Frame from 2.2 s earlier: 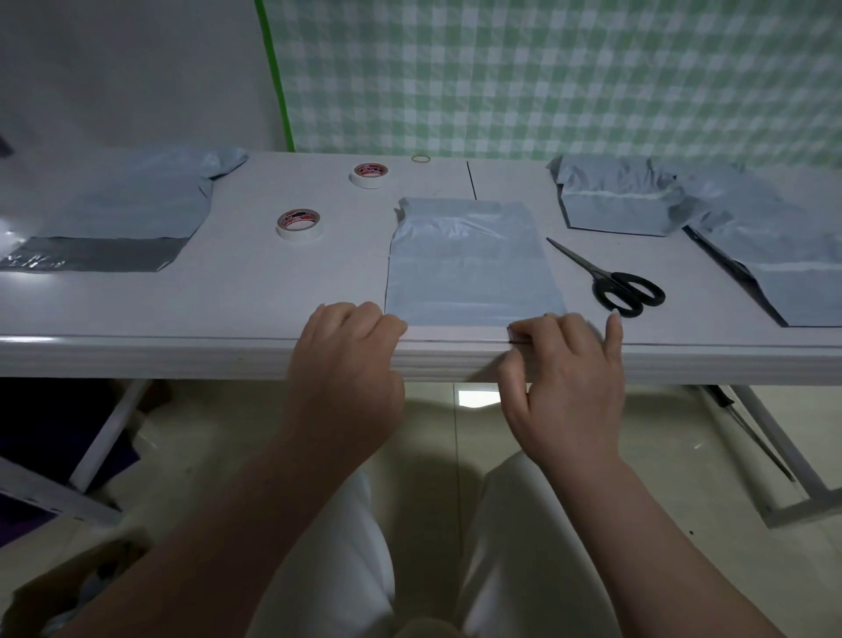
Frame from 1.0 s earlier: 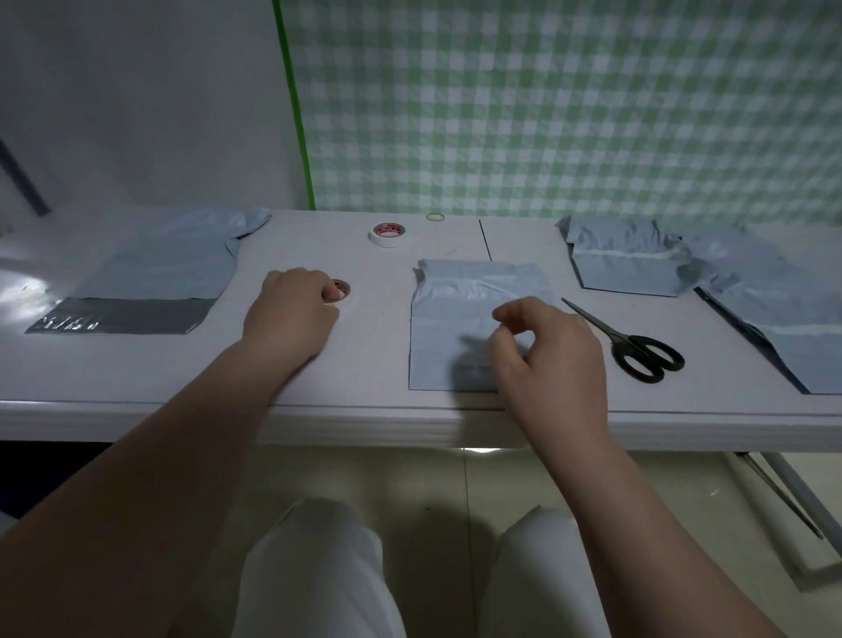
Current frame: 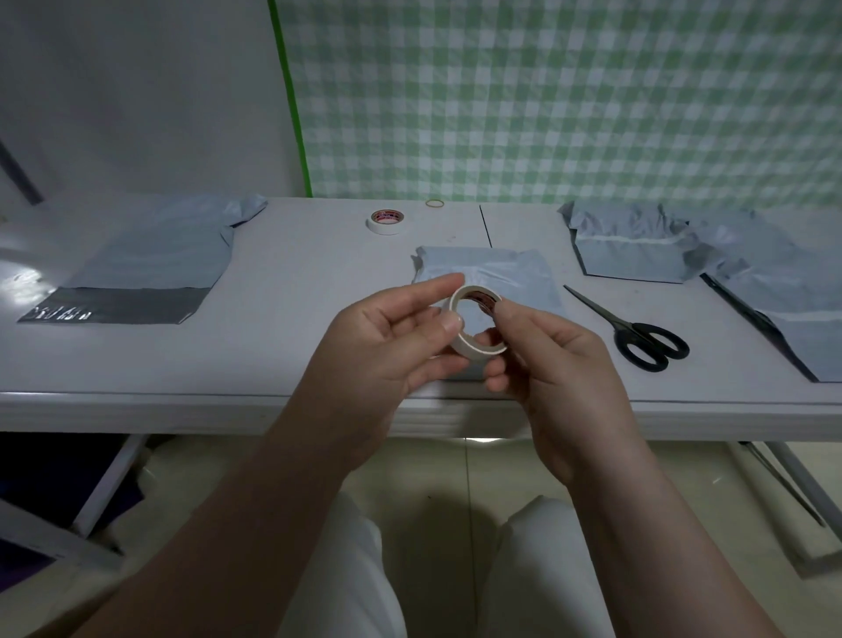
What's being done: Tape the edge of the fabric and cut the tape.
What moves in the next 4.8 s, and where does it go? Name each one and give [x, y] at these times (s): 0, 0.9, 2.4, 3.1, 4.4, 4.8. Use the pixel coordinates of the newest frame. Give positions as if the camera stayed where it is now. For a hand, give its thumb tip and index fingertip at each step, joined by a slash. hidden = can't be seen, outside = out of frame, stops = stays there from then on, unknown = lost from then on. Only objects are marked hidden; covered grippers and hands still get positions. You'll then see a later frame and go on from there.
white tape roll: [478, 322] [484, 331] [512, 333] [500, 271] [472, 277] [465, 276]
left hand: [458, 322]/[469, 280] [474, 315]/[478, 301] [478, 295]/[452, 279] [445, 242]/[453, 254] [409, 297]/[407, 308] [413, 291]/[402, 308]
right hand: [493, 305]/[470, 312] [474, 336]/[474, 320] [481, 319]/[482, 314] [487, 249]/[489, 235] [449, 286]/[469, 285] [441, 290]/[461, 286]

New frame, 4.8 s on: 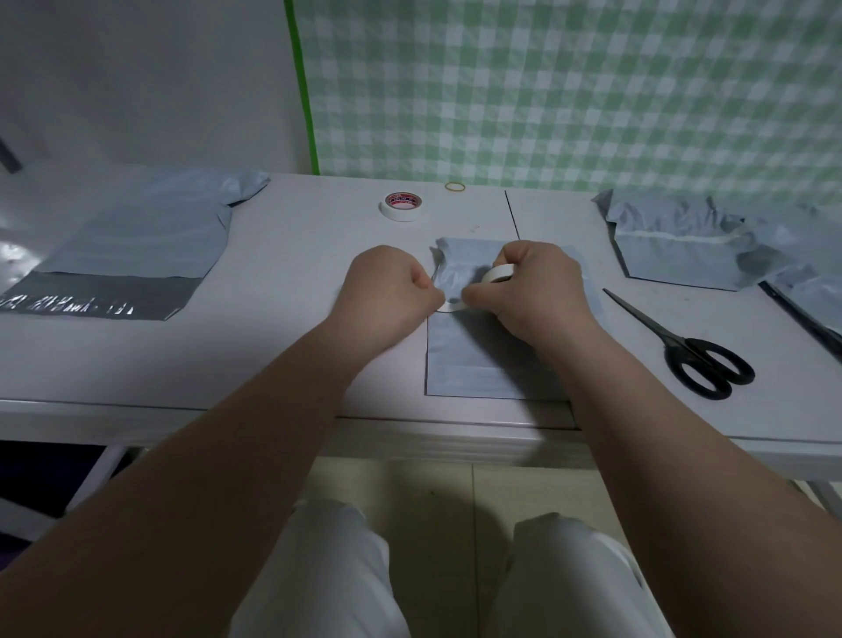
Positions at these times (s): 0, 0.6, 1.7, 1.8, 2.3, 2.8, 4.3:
white tape roll: [499, 279] [493, 280] [483, 282] [485, 282] [500, 289] [509, 292] [524, 288]
left hand: [433, 290]/[420, 310] [425, 288]/[418, 309] [458, 324]/[463, 307] [467, 331]/[461, 308] [494, 338]/[465, 281] [512, 353]/[471, 291] [533, 342]/[491, 284]
right hand: [466, 292]/[491, 289] [480, 296]/[490, 292] [481, 291]/[487, 292] [473, 292]/[488, 292] [509, 294]/[508, 285] [537, 283]/[523, 261] [550, 287]/[536, 244]

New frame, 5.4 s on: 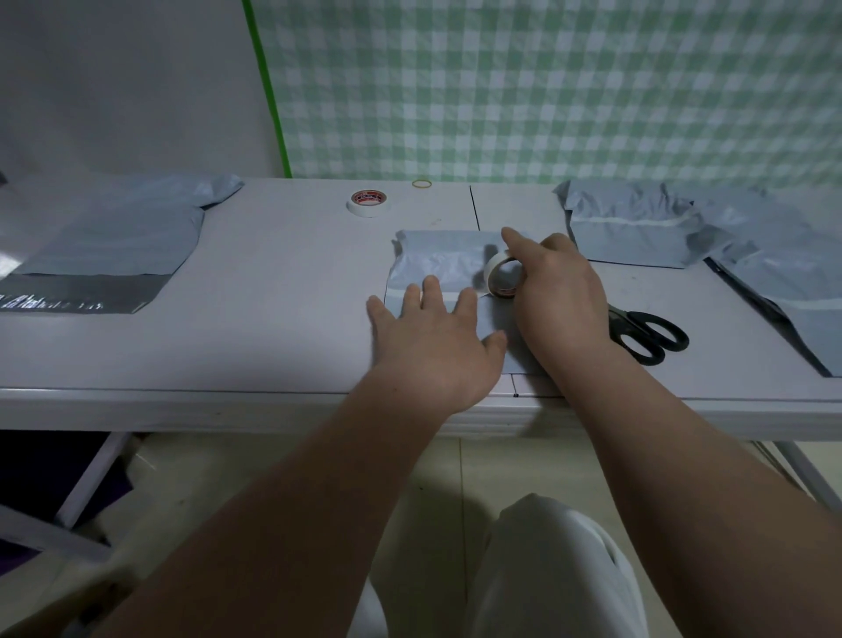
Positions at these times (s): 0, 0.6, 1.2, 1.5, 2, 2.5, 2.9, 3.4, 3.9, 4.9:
white tape roll: [505, 274] [504, 275] [504, 273] [521, 275] [537, 277] [527, 277] [532, 279] [516, 285] [508, 291] [549, 296]
light blue fabric piece: [484, 303] [484, 303] [486, 298] [485, 296] [485, 296] [485, 296] [485, 296] [471, 305] [440, 291] [442, 304]
left hand: [497, 323]/[467, 278] [482, 318]/[467, 280] [502, 323]/[475, 275] [509, 324]/[475, 277] [518, 323]/[493, 277] [512, 314]/[501, 282] [457, 304]/[446, 279] [434, 315]/[416, 273] [503, 332]/[486, 279] [502, 337]/[488, 287]
right hand: [534, 270]/[511, 220] [541, 277]/[517, 229] [537, 278]/[516, 228] [557, 274]/[525, 223] [567, 269]/[538, 225] [561, 277]/[535, 237] [577, 284]/[544, 234] [556, 291]/[526, 230] [528, 297]/[520, 238] [571, 282]/[546, 263]

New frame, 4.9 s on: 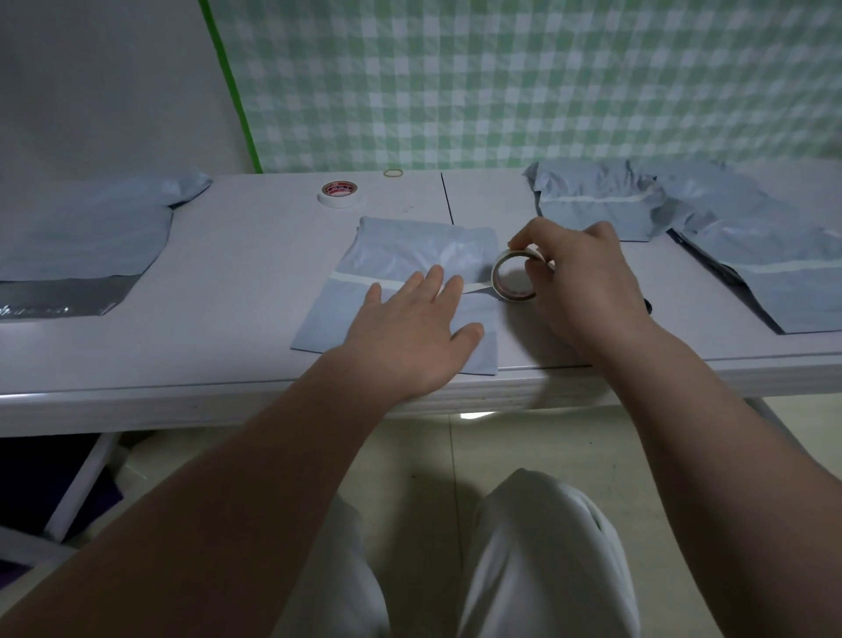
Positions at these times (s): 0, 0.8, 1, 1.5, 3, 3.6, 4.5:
white tape roll: [517, 274] [503, 272] [498, 273] [487, 273] [524, 277] [520, 273] [520, 269]
left hand: [473, 316]/[459, 268] [490, 318]/[483, 276] [476, 308]/[477, 278] [382, 290]/[376, 262] [485, 322]/[493, 280] [473, 295]/[476, 299] [481, 280]/[492, 237]
right hand: [537, 258]/[512, 242] [499, 258]/[489, 234] [479, 259]/[486, 259] [482, 266]/[484, 264] [552, 272]/[545, 235] [545, 270]/[541, 248] [549, 264]/[548, 238]

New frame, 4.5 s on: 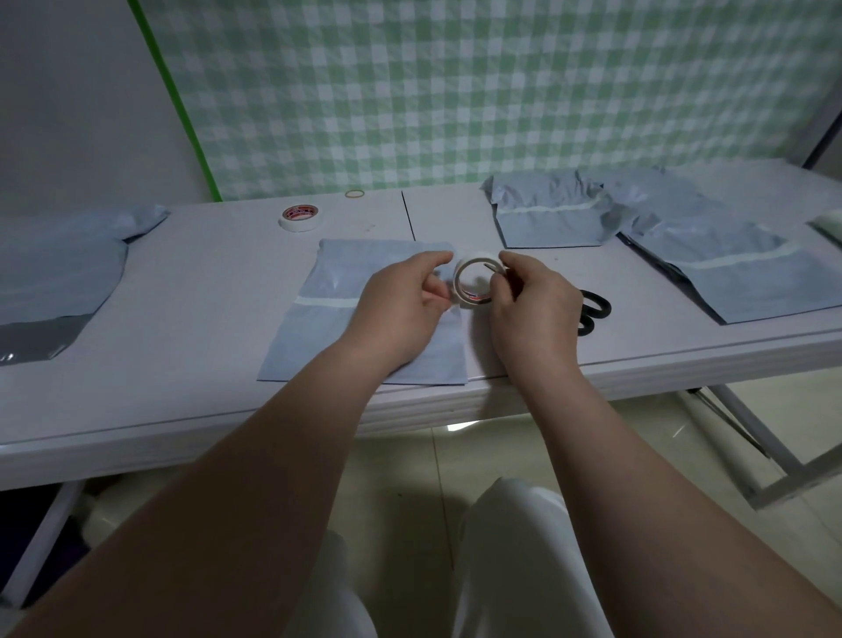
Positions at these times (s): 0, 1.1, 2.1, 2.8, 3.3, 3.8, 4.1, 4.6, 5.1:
white tape roll: [479, 280] [461, 280] [428, 268] [427, 269] [427, 269] [425, 269] [424, 270] [413, 268] [415, 266]
black-handled scissors: [587, 306] [587, 306] [532, 282] [475, 327] [462, 319] [460, 320] [460, 322] [469, 328] [533, 296]
left hand: [442, 294]/[450, 252] [450, 285]/[454, 263] [408, 269]/[418, 265] [408, 262]/[419, 262] [411, 259]/[420, 263] [409, 260]/[418, 264] [410, 260]/[419, 265] [402, 257]/[415, 263] [400, 260]/[422, 265]
right hand: [506, 274]/[504, 249] [475, 270]/[472, 240] [533, 295]/[550, 340] [486, 289]/[446, 356] [467, 287]/[432, 335] [459, 295]/[438, 333] [457, 297]/[445, 338] [464, 307]/[466, 355] [531, 302]/[568, 311]

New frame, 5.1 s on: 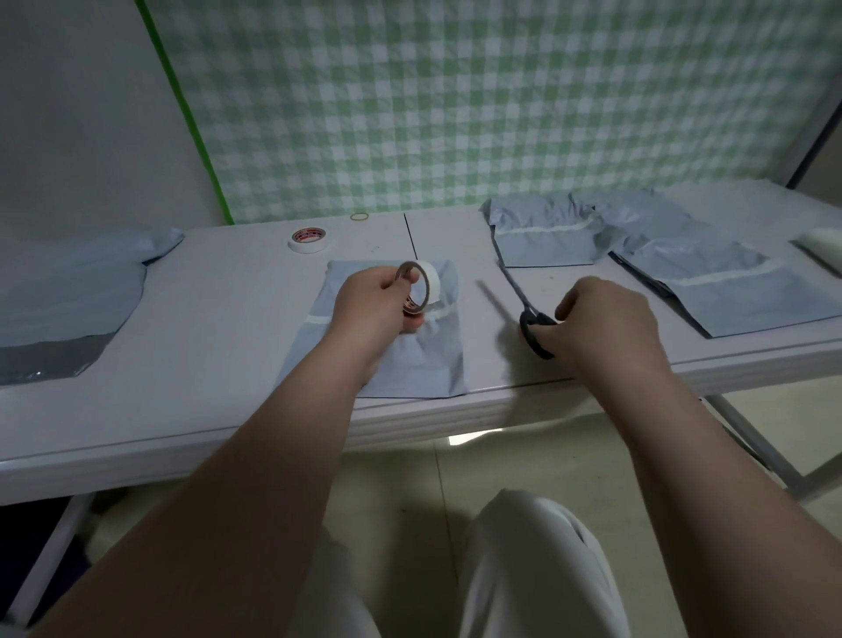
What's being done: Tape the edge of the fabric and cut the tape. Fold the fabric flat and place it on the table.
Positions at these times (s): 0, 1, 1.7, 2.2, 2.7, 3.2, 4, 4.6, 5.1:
white tape roll: [418, 285] [237, 332] stops
light blue fabric piece: [405, 342] [400, 330] [399, 329] [525, 176] [573, 213] [571, 248] [555, 252] stops
left hand: [405, 280]/[425, 285] [402, 327]/[406, 305] [336, 312]/[337, 283] [457, 235]/[466, 229] [527, 233]/[521, 201] [511, 248]/[525, 233] [489, 238]/[502, 225] [174, 288]/[179, 271] [110, 311]/[105, 306]
right hand: [527, 318]/[562, 326] [432, 317]/[452, 318] [441, 268]/[431, 284] [565, 151]/[527, 164] [606, 178]/[599, 185] [600, 223]/[596, 211] [533, 224]/[541, 234] [337, 261]/[327, 273] [265, 290]/[255, 307]

